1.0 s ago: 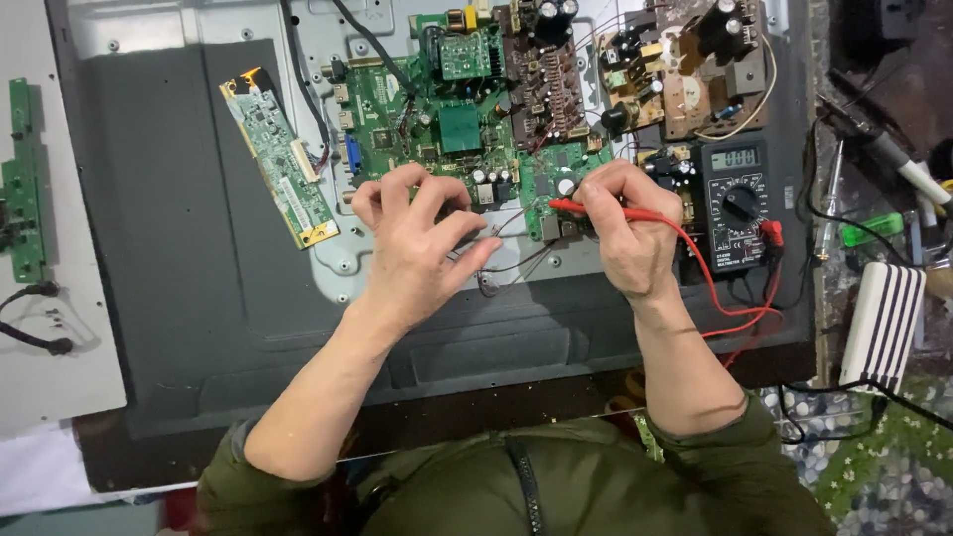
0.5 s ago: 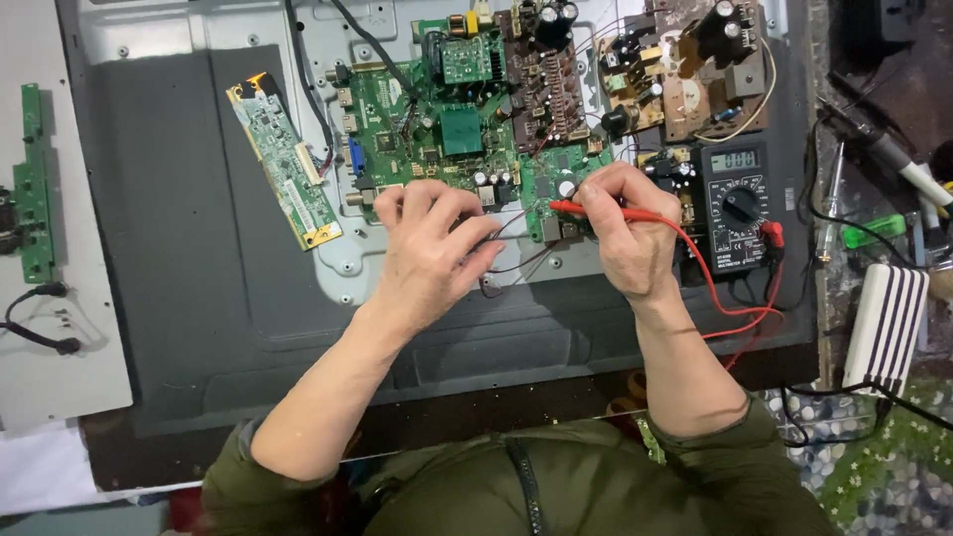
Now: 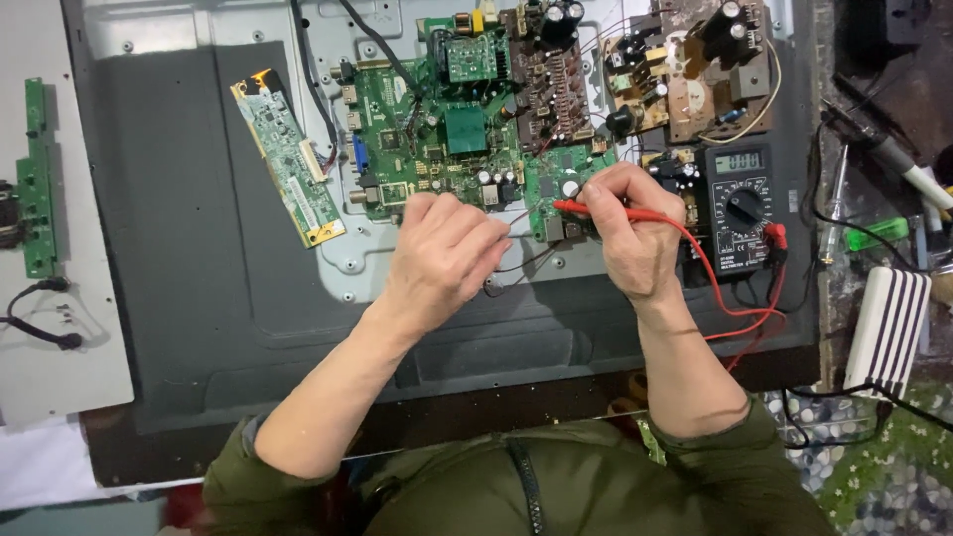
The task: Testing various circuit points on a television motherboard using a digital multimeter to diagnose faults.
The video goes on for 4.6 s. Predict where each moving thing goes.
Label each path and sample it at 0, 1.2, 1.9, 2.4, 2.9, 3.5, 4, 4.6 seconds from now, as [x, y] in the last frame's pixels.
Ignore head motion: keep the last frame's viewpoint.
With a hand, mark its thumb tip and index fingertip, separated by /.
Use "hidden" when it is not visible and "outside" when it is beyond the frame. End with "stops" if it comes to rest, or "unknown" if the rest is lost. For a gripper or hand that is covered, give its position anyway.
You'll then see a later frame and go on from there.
right hand: [591, 177]/[590, 208] [569, 192]/[581, 204] [577, 189]/[585, 207] [573, 192]/[583, 208] [570, 192]/[577, 208] [567, 196]/[578, 211] [571, 191]/[581, 207] [579, 187]/[587, 205]

